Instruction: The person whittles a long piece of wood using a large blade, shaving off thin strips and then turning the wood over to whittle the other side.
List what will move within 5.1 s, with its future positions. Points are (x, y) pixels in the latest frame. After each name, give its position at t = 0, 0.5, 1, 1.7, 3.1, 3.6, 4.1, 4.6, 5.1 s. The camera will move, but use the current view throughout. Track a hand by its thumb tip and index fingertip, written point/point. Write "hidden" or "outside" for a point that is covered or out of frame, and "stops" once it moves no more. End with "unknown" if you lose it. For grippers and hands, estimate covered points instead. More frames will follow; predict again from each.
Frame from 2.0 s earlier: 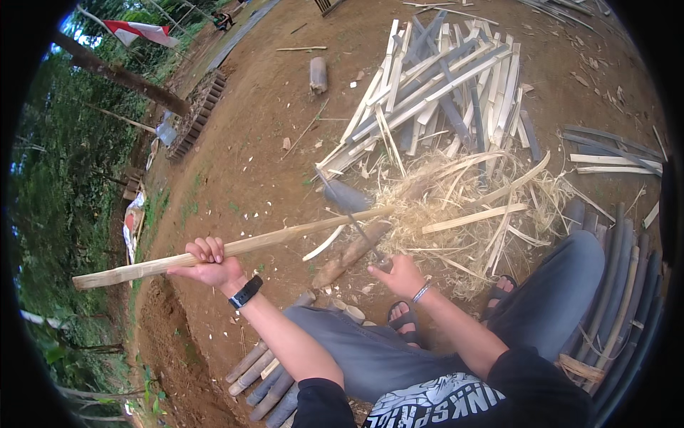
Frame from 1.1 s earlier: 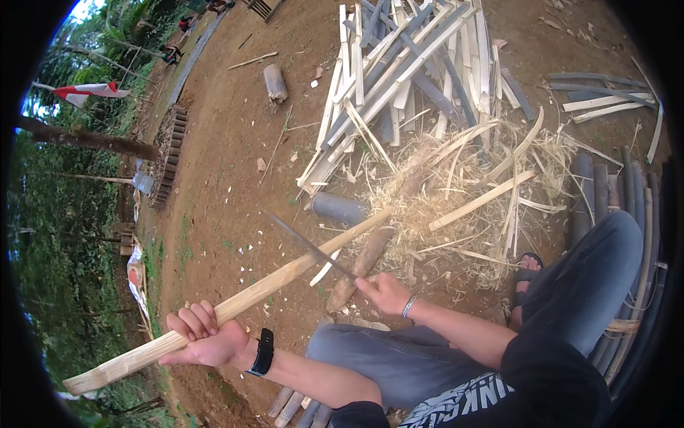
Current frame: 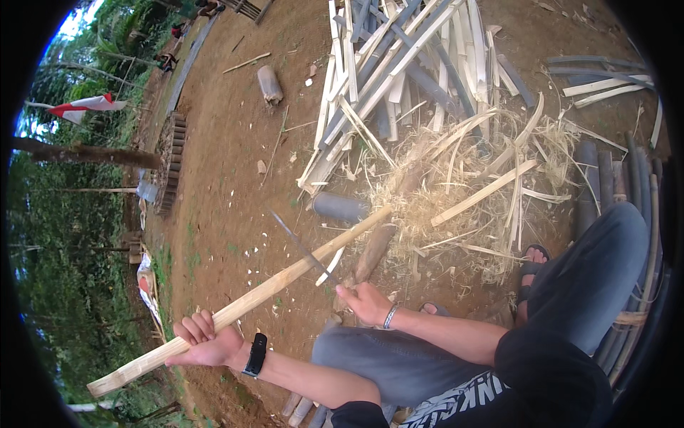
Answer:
long pale bamboo slat: (246, 303) (244, 303) (246, 303) (250, 296) (119, 243) (115, 230) (119, 203) (120, 191) (165, 229)
machete with dark blade: (310, 256) (311, 254) (360, 233) (386, 222) (345, 216) (366, 215) (391, 224) (378, 211) (395, 220)
left hand: (165, 362)/(192, 342) (163, 361)/(193, 341) (164, 366)/(192, 345) (159, 360)/(189, 339) (130, 268)/(189, 246) (117, 247)/(178, 230) (116, 215)/(179, 206) (120, 198)/(184, 197) (120, 230)/(174, 222)
right hand: (338, 290)/(364, 308) (350, 287)/(378, 304) (376, 266)/(392, 291) (391, 252)/(400, 278) (375, 248)/(378, 277) (390, 238)/(390, 266) (406, 232)/(405, 260) (399, 236)/(397, 262) (403, 240)/(404, 263)

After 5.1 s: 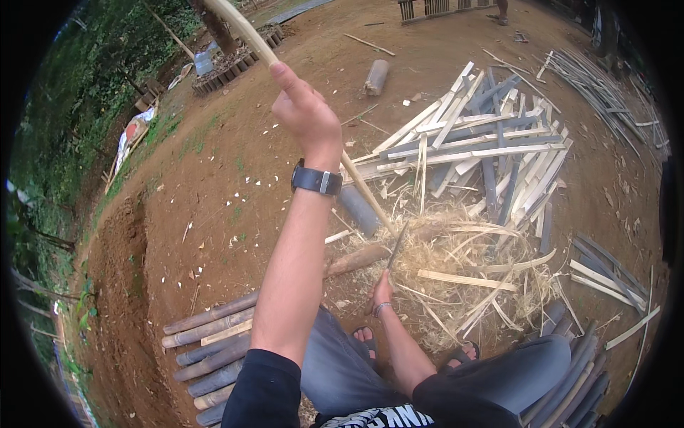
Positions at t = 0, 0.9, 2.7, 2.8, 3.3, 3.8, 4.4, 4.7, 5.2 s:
long pale bamboo slat: (305, 105) (302, 147) (290, 190) (296, 194) (301, 192) (302, 193) (310, 193) (317, 198) (303, 201)
machete with dark blade: (397, 249) (352, 211) (364, 241) (341, 218) (361, 228) (374, 240) (336, 216) (367, 240) (385, 242)
left hand: (272, 66)/(310, 108) (226, 97)/(266, 123) (175, 142)/(225, 147) (173, 153)/(223, 166) (177, 134)/(225, 157) (176, 139)/(227, 161) (192, 140)/(242, 163) (193, 148)/(244, 171) (177, 160)/(229, 177)
right hand: (391, 268)/(377, 285) (351, 254)/(335, 276) (357, 260)/(344, 285) (342, 262)/(338, 288) (359, 265)/(354, 289) (366, 260)/(354, 282) (346, 264)/(340, 291) (363, 264)/(349, 289) (376, 269)/(361, 293)

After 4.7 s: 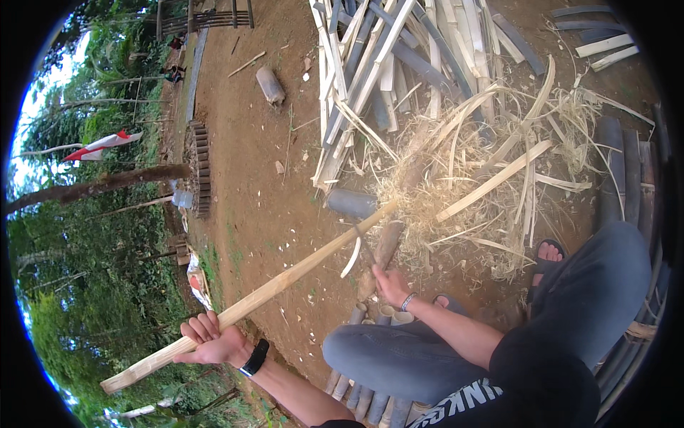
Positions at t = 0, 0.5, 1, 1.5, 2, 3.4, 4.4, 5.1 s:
long pale bamboo slat: (259, 296) (258, 301) (251, 299) (238, 308) (225, 322) (169, 314) (186, 335) (216, 333)
machete with dark blade: (363, 242) (386, 220) (384, 221) (366, 236) (358, 239) (330, 245) (375, 243) (372, 247)
left hand: (173, 358)/(199, 342) (178, 362)/(203, 344) (171, 354)/(198, 337) (177, 354)/(202, 337) (182, 353)/(204, 335) (103, 314)/(126, 292) (110, 366)/(130, 344) (137, 380)/(150, 362)
right hand: (374, 267)/(385, 291) (397, 251)/(406, 276) (393, 245)/(405, 265) (374, 254)/(387, 279) (373, 269)/(379, 294) (362, 283)/(386, 296) (386, 269)/(393, 291) (383, 268)/(398, 289)

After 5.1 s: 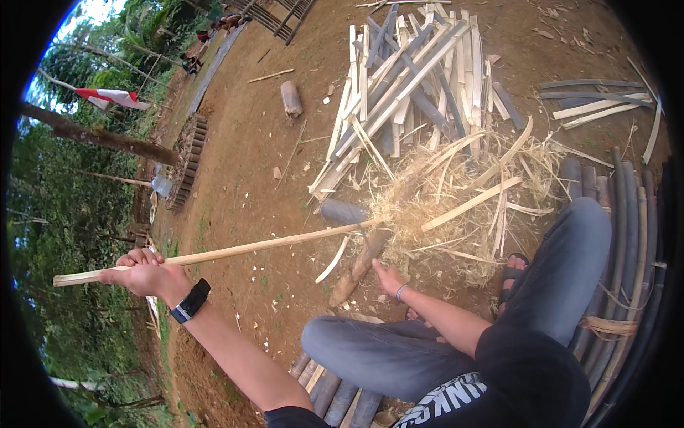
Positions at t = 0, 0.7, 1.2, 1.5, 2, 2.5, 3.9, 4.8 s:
long pale bamboo slat: (224, 254) (211, 259) (223, 302) (234, 297) (269, 295) (274, 294) (281, 285) (294, 279)
machete with dark blade: (366, 240) (381, 231) (390, 224) (340, 253) (386, 243) (372, 253) (347, 255) (381, 240)
left hand: (100, 280)/(129, 264) (197, 240)/(215, 243) (217, 287)/(241, 291) (215, 311)/(238, 291) (213, 331)/(236, 311) (213, 334)/(239, 315) (219, 327)/(249, 305) (224, 328)/(253, 306)
right hand: (373, 260)/(382, 284) (384, 261)/(401, 271) (397, 259)/(412, 273) (371, 283)/(387, 306) (392, 265)/(403, 290) (390, 275)/(405, 291) (370, 286)/(386, 308) (383, 283)/(393, 294)

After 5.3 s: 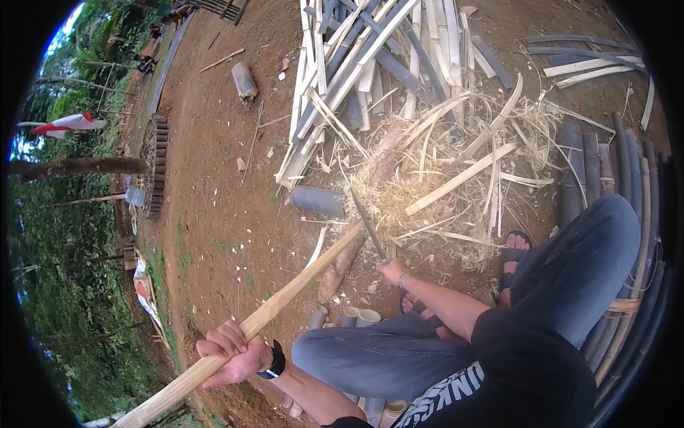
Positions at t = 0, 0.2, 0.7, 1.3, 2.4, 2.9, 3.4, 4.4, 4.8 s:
long pale bamboo slat: (259, 318) (255, 322) (256, 325) (247, 338) (249, 335) (254, 335) (257, 332) (265, 330) (265, 334)
machete with dark blade: (368, 226) (353, 235) (362, 237) (319, 255) (318, 269) (292, 277) (341, 244) (364, 230) (363, 235)
left hand: (201, 389)/(223, 356) (203, 389)/(224, 356) (206, 387)/(224, 360) (210, 392)/(226, 363) (209, 392)/(230, 361) (207, 360)/(231, 362) (215, 361)/(235, 360) (222, 366)/(240, 366) (211, 366)/(233, 368)
right hand: (373, 269)/(383, 276) (372, 278)/(382, 282) (378, 274)/(390, 275) (356, 300)/(369, 299) (358, 314)/(372, 314) (348, 320)/(361, 319) (366, 299)/(379, 299) (377, 283)/(386, 288) (376, 277)/(386, 280)

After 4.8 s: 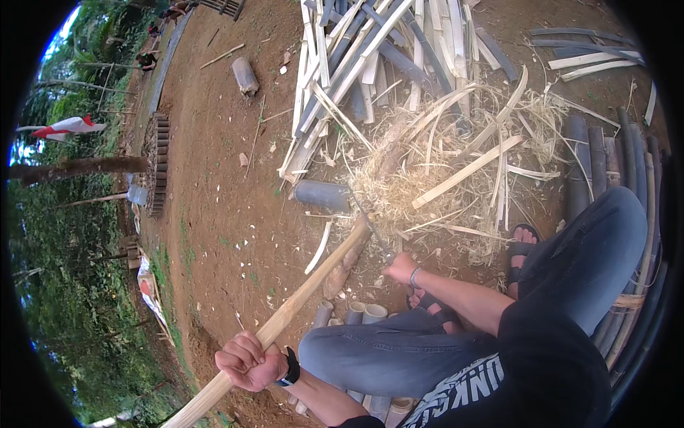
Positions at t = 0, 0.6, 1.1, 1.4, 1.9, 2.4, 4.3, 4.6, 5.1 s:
long pale bamboo slat: (271, 328) (276, 327) (272, 335) (267, 338) (201, 370) (205, 385) (222, 372) (228, 392) (215, 377)
machete with dark blade: (371, 225) (375, 223) (382, 218) (328, 272) (344, 227) (437, 127) (397, 222) (413, 191) (421, 185)
left hand: (216, 362)/(238, 363) (225, 372)/(245, 373) (227, 371)/(248, 371) (233, 365)/(253, 364) (156, 404)/(174, 408) (173, 402)/(190, 406) (215, 344)/(234, 345) (220, 365)/(238, 365) (219, 347)/(236, 350)
right hand: (384, 269)/(393, 272) (394, 268)/(401, 266) (403, 258)/(412, 260) (375, 310)/(386, 301) (395, 274)/(408, 266) (444, 169)/(459, 178) (422, 234)/(443, 226) (442, 207)/(462, 207) (497, 177)/(507, 156)

